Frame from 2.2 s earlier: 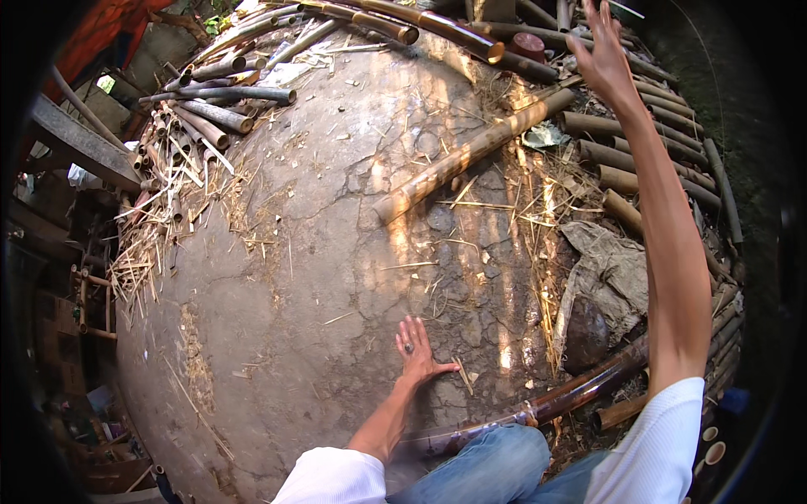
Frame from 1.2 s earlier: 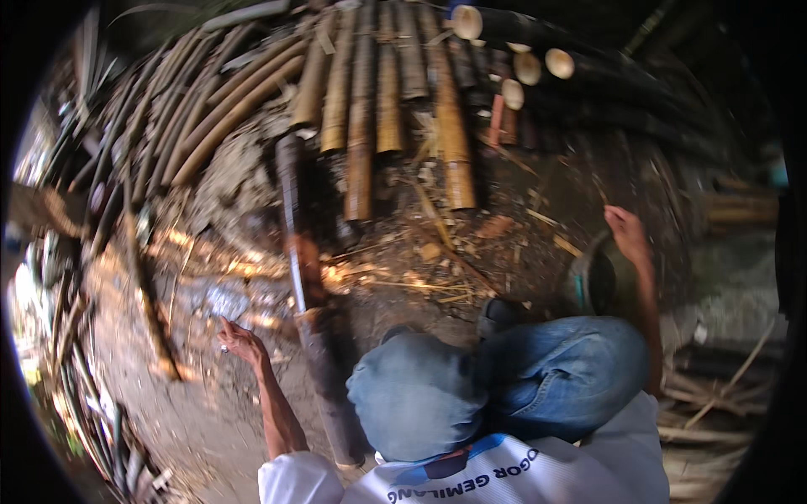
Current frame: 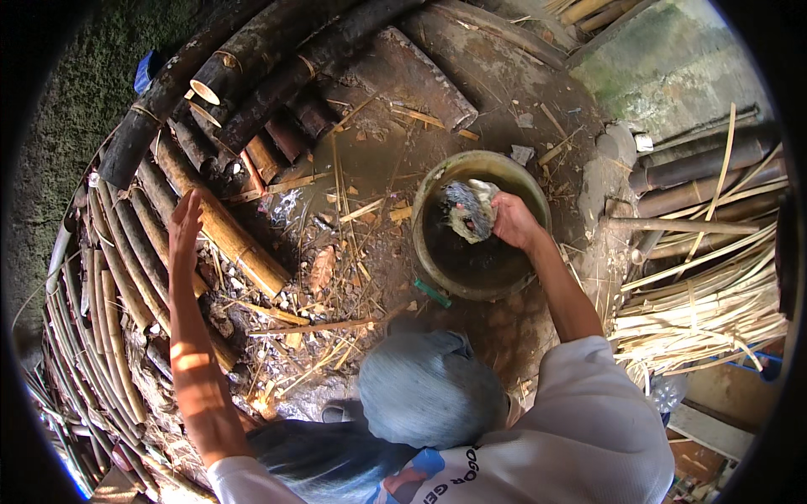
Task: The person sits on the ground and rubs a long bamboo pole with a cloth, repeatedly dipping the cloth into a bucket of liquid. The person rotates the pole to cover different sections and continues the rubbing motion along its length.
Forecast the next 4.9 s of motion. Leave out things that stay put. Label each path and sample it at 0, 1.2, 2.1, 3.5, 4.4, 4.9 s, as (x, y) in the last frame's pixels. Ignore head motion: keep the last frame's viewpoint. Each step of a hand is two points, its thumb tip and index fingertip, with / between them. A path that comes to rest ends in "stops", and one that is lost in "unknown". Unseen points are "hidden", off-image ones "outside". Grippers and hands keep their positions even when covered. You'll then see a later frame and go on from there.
long dark bamboo pole: (315, 60) (406, 62) (337, 140) (304, 173) (294, 171) (315, 162)
white and grey scrubbing cloth: (469, 209) (460, 240) (364, 91) (225, 281) (271, 168) (283, 159)
left hand: (198, 191)/(194, 188) (314, 175)/(317, 184) (207, 315)/(222, 299) (205, 353)/(237, 316) (227, 321)/(242, 322) (217, 322)/(229, 318)
right hand: (494, 203)/(474, 195) (463, 252)/(468, 237) (330, 117)/(338, 99) (235, 285)/(231, 267) (266, 187)/(279, 161) (281, 183)/(300, 162)

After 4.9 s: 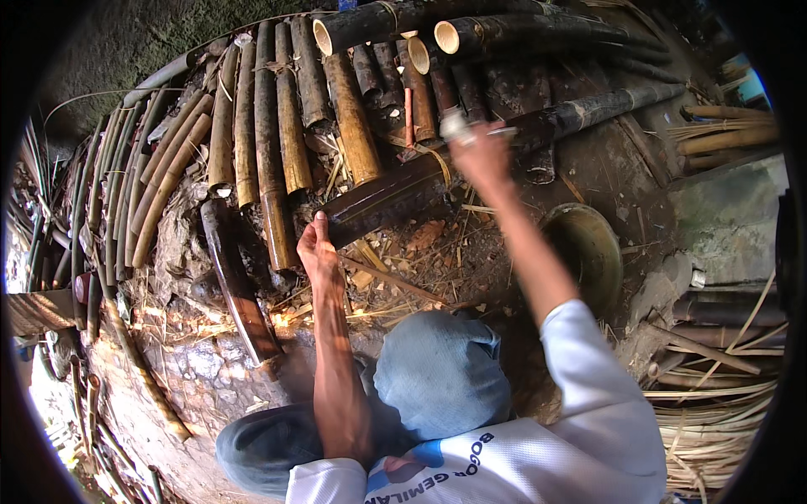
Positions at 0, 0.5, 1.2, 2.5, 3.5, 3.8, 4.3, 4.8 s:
long dark bamboo pole: (504, 141) (497, 129) (487, 134) (495, 140) (492, 143) (492, 132) (476, 135) (483, 127)
white and grey scrubbing cloth: (459, 126) (468, 117) (314, 208) (521, 117) (506, 122) (321, 196) (313, 199) (595, 200)
left hand: (320, 213)/(331, 218) (319, 185)/(325, 195) (337, 221)/(344, 215) (295, 192)/(352, 196) (342, 198)/(349, 224) (299, 181)/(331, 180) (275, 194)/(332, 176) (262, 158)/(275, 159)
right hand: (449, 143)/(468, 138) (456, 128)/(470, 122) (322, 214)/(308, 189) (517, 123)/(520, 112) (506, 122)/(512, 111) (344, 189)/(334, 170) (326, 194)/(316, 175) (602, 181)/(588, 183)

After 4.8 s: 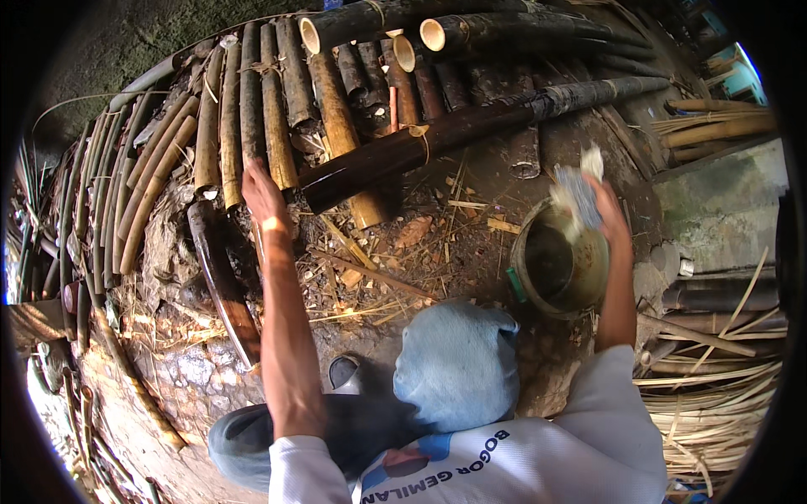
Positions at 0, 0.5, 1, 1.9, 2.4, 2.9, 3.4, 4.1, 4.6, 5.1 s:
long dark bamboo pole: (473, 125) (473, 125) (473, 105) (456, 119) (419, 135) (419, 150) (414, 122) (418, 130) (429, 136) (440, 152)
white and grey scrubbing cloth: (577, 193) (536, 250) (424, 134) (308, 165) (303, 167) (326, 170) (371, 129) (271, 199) (296, 175) (312, 205)
left hand: (246, 159)/(259, 160) (315, 116)/(328, 142) (359, 107)/(363, 121) (282, 216)/(271, 167) (280, 238)/(266, 184) (278, 266)/(253, 208) (267, 219)/(254, 177) (278, 229)/(259, 183) (295, 232)/(273, 181) (296, 248)/(279, 208)
right hand: (585, 174)/(570, 177) (543, 229)/(527, 235) (419, 142)/(421, 117) (316, 173)/(303, 147) (325, 170)/(321, 145) (345, 179)/(363, 169) (372, 142)/(380, 120) (285, 194)/(270, 170) (308, 183)/(308, 160) (322, 211)/(317, 185)

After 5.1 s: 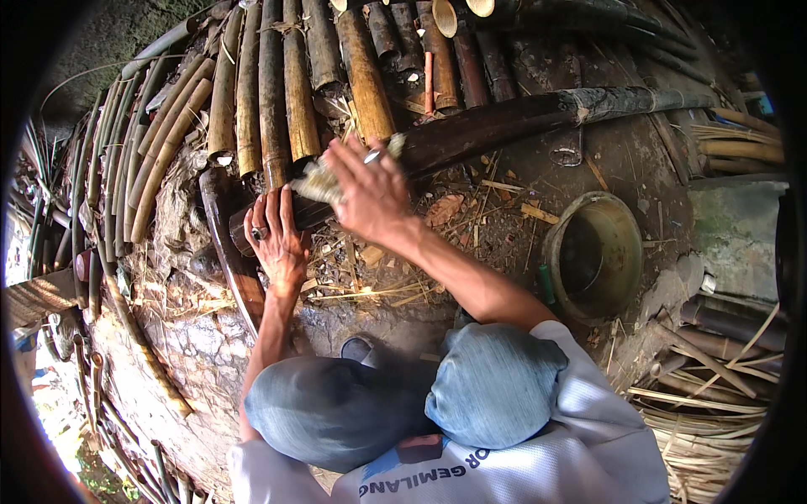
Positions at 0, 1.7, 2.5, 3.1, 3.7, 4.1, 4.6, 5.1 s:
long dark bamboo pole: (467, 131) (481, 129) (510, 133) (510, 141) (474, 152) (467, 154) (471, 129) (472, 127)
white and grey scrubbing cloth: (320, 184) (362, 179) (597, 91) (585, 94) (506, 102) (527, 107) (384, 161) (570, 235)
left hand: (304, 228)/(284, 186) (290, 237)/(277, 192) (313, 235)/(301, 182) (320, 245)/(302, 194) (288, 245)/(283, 214) (303, 247)/(290, 207) (306, 235)/(284, 185) (336, 180)/(335, 148)
right hand: (332, 190)/(325, 162) (377, 186)/(360, 149) (585, 94)/(599, 80) (580, 104)/(594, 89) (494, 110)/(515, 120) (519, 117)/(536, 96) (386, 153)/(383, 124) (565, 244)/(576, 233)

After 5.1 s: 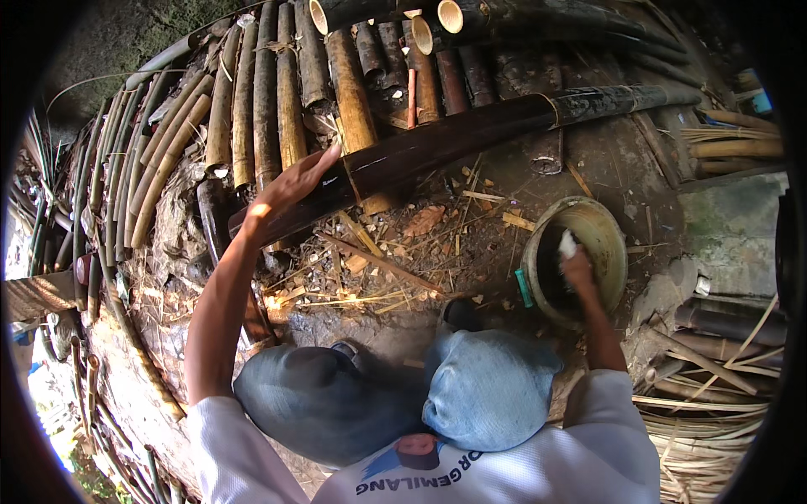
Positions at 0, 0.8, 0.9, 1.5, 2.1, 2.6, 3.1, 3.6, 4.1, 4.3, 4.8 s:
long dark bamboo pole: (456, 136) (472, 122) (484, 125) (445, 171) (394, 158) (382, 166) (380, 162) (365, 164) (371, 161) (373, 165) (392, 162)
white and grey scrubbing cloth: (567, 246) (521, 98) (573, 96) (535, 126) (499, 104) (451, 111) (422, 124) (377, 136) (298, 200) (472, 94) (505, 95)
left hand: (327, 185)/(330, 157) (434, 158)/(395, 117) (424, 186)/(412, 120) (313, 278)/(293, 222) (229, 278)/(212, 226) (227, 293)/(206, 241) (214, 293)/(194, 245) (215, 284)/(200, 237) (220, 275)/(201, 234) (225, 273)/(202, 235) (232, 264)/(211, 227)
right hand: (562, 255)/(574, 244) (519, 108)/(528, 85) (559, 100)/(564, 87) (527, 135)/(533, 109) (485, 109)/(497, 90) (449, 107)/(464, 92) (417, 131)/(424, 107) (381, 144)/(382, 112) (315, 187)/(297, 166) (461, 100)/(475, 80) (491, 101)/(501, 83)

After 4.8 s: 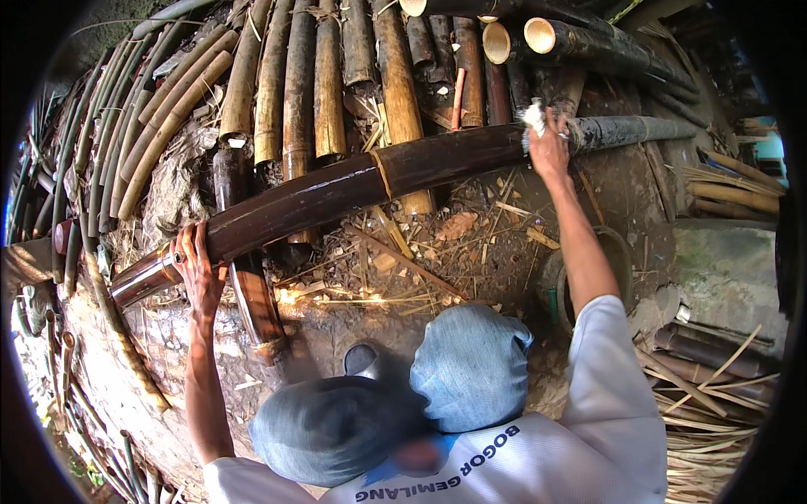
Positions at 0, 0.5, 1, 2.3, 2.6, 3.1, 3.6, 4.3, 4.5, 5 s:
long dark bamboo pole: (410, 166) (396, 168) (385, 177) (392, 184) (393, 198) (394, 207) (395, 195) (414, 196) (405, 197) (399, 207)
white and grey scrubbing cloth: (533, 120) (507, 114) (479, 117) (385, 164) (467, 155) (427, 189) (390, 193) (549, 149) (321, 199) (364, 199)
left hand: (220, 264)/(201, 221) (208, 282)/(187, 230) (196, 295)/(176, 250) (252, 265)/(228, 202) (269, 268)/(255, 215) (276, 277)/(262, 218) (274, 255)/(259, 207) (290, 259)/(274, 203) (279, 270)/(263, 213) (287, 274)/(271, 221)
right hand: (519, 123)/(531, 108) (494, 122)/(505, 101) (473, 123)/(493, 112) (388, 172)/(410, 162) (469, 156)/(480, 135) (426, 190)/(430, 163) (395, 194)/(394, 166) (523, 158)/(538, 138) (351, 211)/(346, 182) (395, 203)/(400, 167)

